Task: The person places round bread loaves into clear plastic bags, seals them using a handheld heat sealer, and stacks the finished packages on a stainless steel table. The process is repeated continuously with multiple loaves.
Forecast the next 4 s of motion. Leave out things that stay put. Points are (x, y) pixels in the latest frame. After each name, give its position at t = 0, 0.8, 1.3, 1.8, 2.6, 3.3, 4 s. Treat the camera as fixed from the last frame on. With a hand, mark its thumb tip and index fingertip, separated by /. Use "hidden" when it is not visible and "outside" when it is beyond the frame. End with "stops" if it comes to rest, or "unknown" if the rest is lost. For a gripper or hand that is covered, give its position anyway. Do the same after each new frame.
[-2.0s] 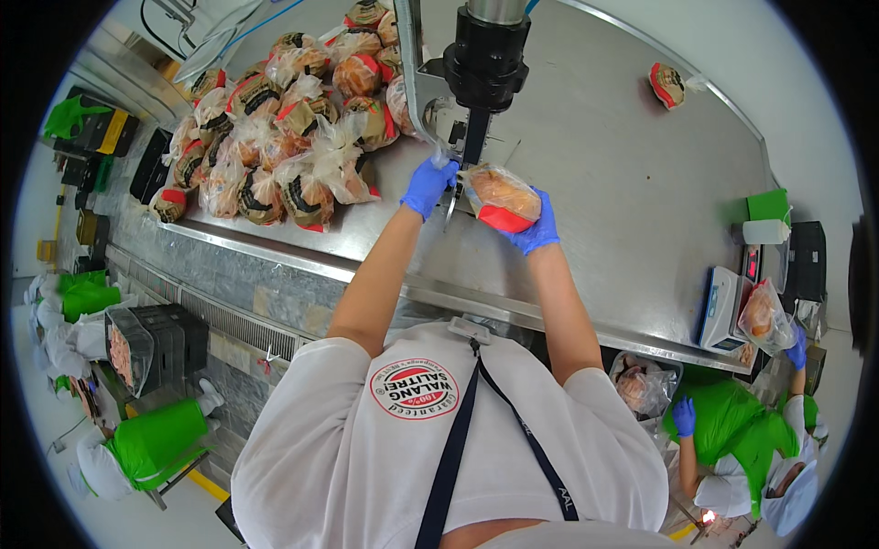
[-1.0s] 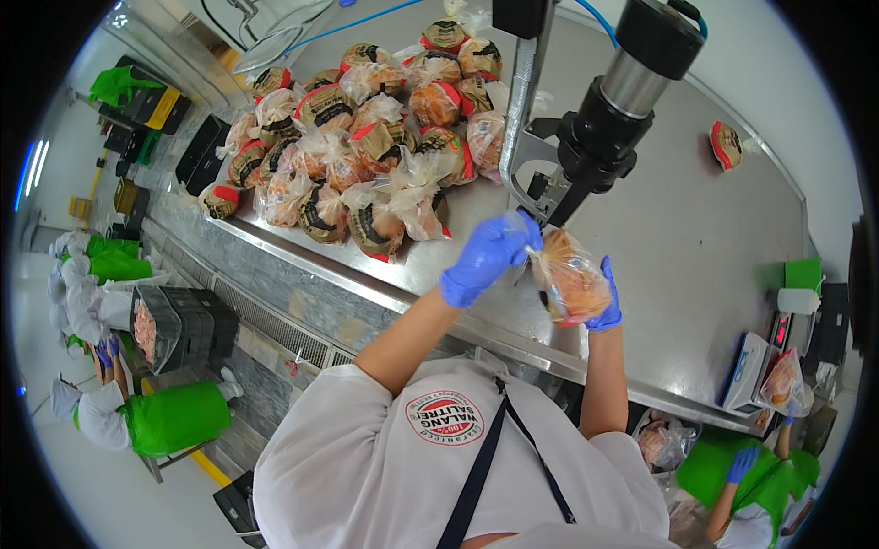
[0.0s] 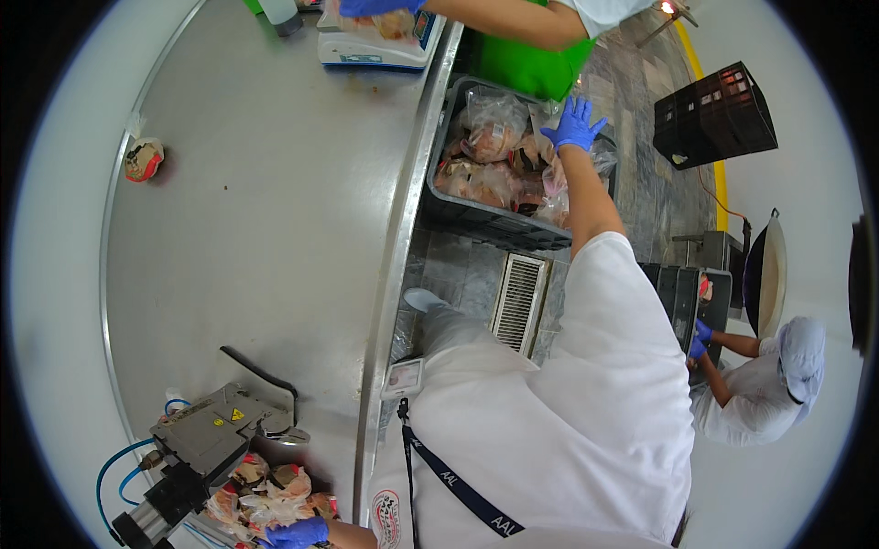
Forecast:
round loaf in clear printed bag: (555, 185) (361, 278) (310, 315) (319, 355) (312, 340) (318, 343) (327, 360)
left hand: (264, 526)/(255, 526) (387, 289)/(335, 249) (294, 335)/(281, 315) (247, 341)/(236, 342) (301, 371)/(305, 370) (283, 338)/(287, 330) (307, 287)/(305, 287)
right hand: (551, 128)/(572, 105) (340, 250)/(337, 244) (286, 293)/(285, 273) (319, 247)/(318, 241) (322, 315)/(314, 307) (314, 314)/(316, 312) (332, 304)/(330, 304)

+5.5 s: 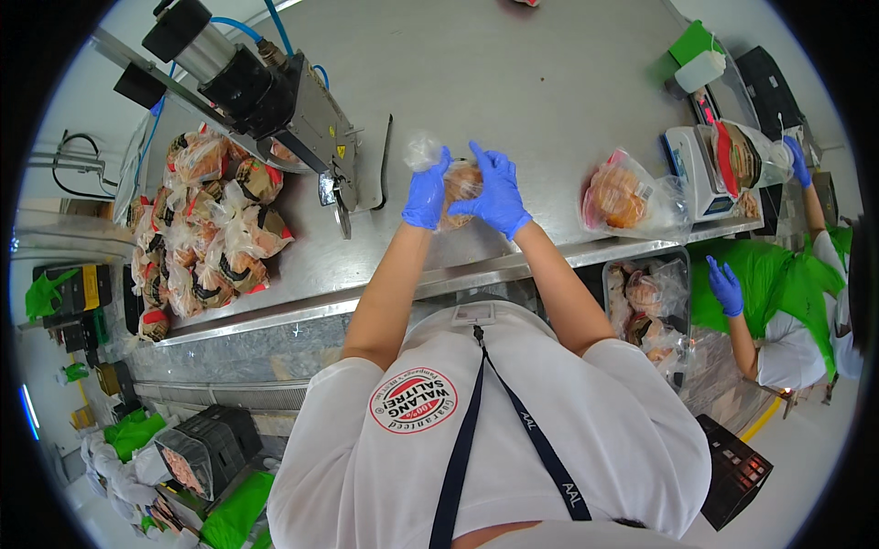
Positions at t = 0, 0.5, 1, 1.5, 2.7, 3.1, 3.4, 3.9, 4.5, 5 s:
round loaf in clear printed bag: (461, 189) (449, 194) (431, 198) (408, 223) (428, 181) (430, 185) (415, 179) (399, 213) (387, 180) (387, 183)
left hand: (455, 164)/(458, 157) (445, 206)/(440, 187) (405, 181)/(412, 175) (393, 213)/(403, 198) (377, 163)/(385, 164) (371, 169)/(372, 183) (355, 179)/(368, 168) (341, 191)/(351, 193) (340, 183)/(336, 180) (341, 185)/(339, 182)
right hand: (455, 187)/(464, 155) (409, 205)/(412, 194) (438, 176)/(432, 168) (402, 216)/(397, 200) (454, 170)/(449, 146) (459, 194)/(455, 146) (436, 188)/(425, 156) (434, 165)/(389, 173) (408, 170)/(387, 172) (421, 151)/(394, 158)

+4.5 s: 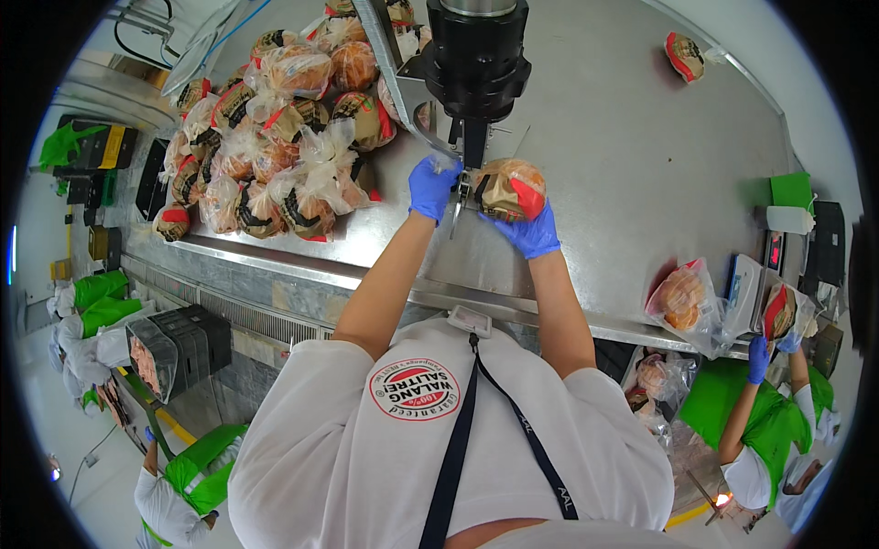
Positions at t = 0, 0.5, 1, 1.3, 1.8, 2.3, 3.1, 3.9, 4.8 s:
round loaf in clear printed bag: (510, 191) (508, 194) (465, 212) (195, 133) hidden hidden hidden hidden hidden
round loaf in clear printed bag: (681, 296) (681, 296) (681, 296) (681, 296) (676, 301) (638, 252) (581, 244) (547, 248) (527, 249)
left hand: (457, 166)/(453, 161) (457, 169)/(455, 165) (406, 173)/(416, 174) (145, 123)/(149, 115) (225, 121)/(216, 123) (623, 258)/(632, 226) (589, 238)/(599, 223) (542, 231)/(549, 220) (504, 222)/(524, 222)
right hand: (531, 189)/(508, 179) (550, 177)/(519, 167) (571, 204)/(545, 196) (676, 323)/(685, 338) (714, 329)/(706, 320) (693, 269)/(687, 259) (597, 255)/(617, 226) (559, 247)/(570, 230) (557, 240)/(544, 232)

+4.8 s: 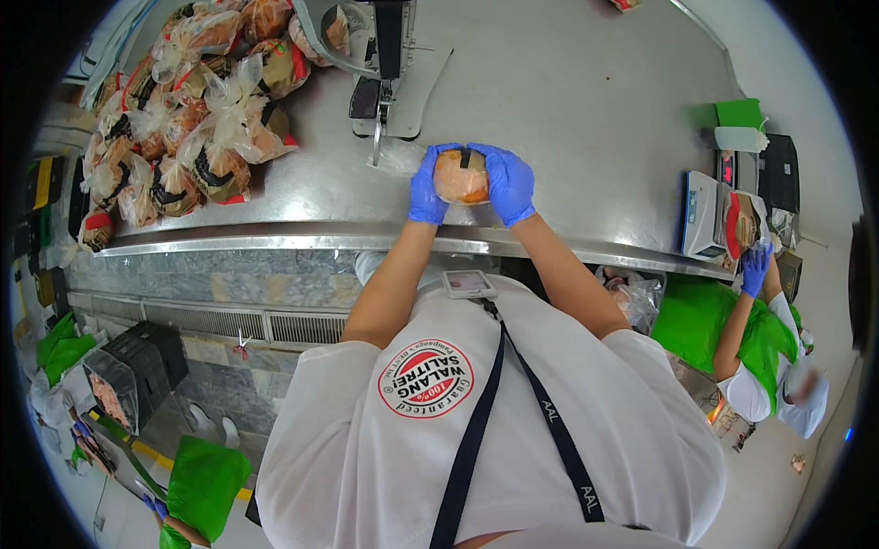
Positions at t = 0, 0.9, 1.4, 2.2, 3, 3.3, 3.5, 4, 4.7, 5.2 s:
round loaf in clear printed bag: (461, 176) (503, 157) (503, 142) (519, 149) (519, 144) (470, 170) (456, 154) (445, 133) (429, 124) (433, 125)
left hand: (432, 148)/(455, 145) (468, 108)/(484, 114) (453, 112)/(472, 124) (474, 92)/(499, 100) (446, 83)/(460, 88) (401, 137)/(411, 125) (391, 145)/(407, 133) (388, 99)/(391, 106) (367, 88)/(359, 101) (366, 96)/(361, 102)
right hand: (494, 154)/(479, 150) (506, 107)/(485, 122) (490, 154)/(495, 127) (546, 166)/(568, 134) (560, 140)/(523, 120) (513, 218)/(509, 120) (489, 187)/(485, 124) (486, 150)/(452, 127) (467, 125)/(447, 122) (449, 118)/(443, 93)

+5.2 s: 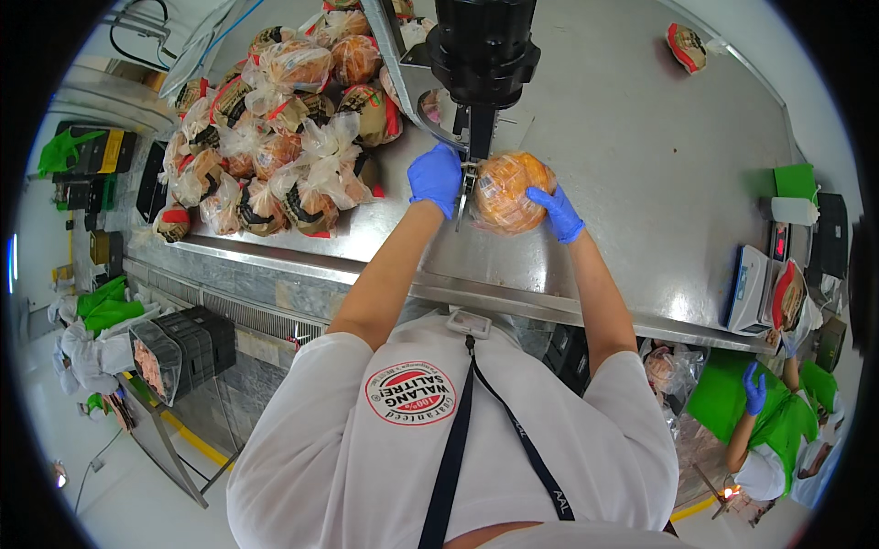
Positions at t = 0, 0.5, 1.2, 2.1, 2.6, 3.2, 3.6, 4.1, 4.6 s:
round loaf in clear printed bag: (512, 192) (510, 193) (328, 146) hidden hidden hidden hidden hidden hidden
round loaf in clear printed bag: hidden hidden hidden (666, 365) (683, 371) (612, 263) (561, 241) (568, 248) (563, 257)
left hand: (453, 156)/(448, 161) (454, 149)/(448, 157) (241, 129)/(241, 135) (440, 235)/(438, 219) (593, 284)/(607, 265) (598, 250)/(609, 217) (550, 198)/(552, 188) (569, 217)/(570, 216) (539, 208)/(558, 204)
right hand: (527, 192)/(524, 164) (540, 181)/(518, 172) (580, 202)/(555, 182) (684, 357)/(693, 368) (696, 369)/(692, 368) (635, 227)/(636, 212) (595, 216)/(575, 221) (628, 224)/(615, 223) (580, 252)/(579, 231)

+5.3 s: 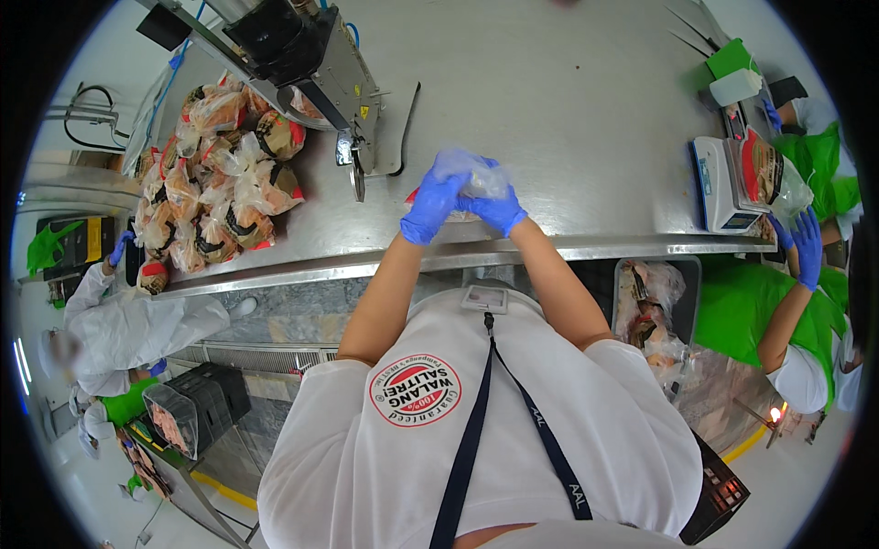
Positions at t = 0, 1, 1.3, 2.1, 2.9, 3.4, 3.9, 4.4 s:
round loaf in clear printed bag: (460, 196) (462, 199) (455, 208) (451, 192) (493, 161) (516, 133) (502, 155) (457, 193)
left hand: (466, 172)/(464, 158) (435, 185)/(444, 177) (427, 196)/(448, 187) (429, 170)/(449, 169) (443, 109)/(460, 119) (456, 84)/(455, 105) (434, 105)/(429, 125) (385, 157)/(393, 144)
right hand: (458, 181)/(460, 163) (473, 174)/(464, 168) (465, 186)/(459, 175) (441, 191)/(437, 163) (516, 130)/(492, 130) (552, 130)/(534, 110) (538, 124)/(510, 107) (483, 236)/(464, 137)

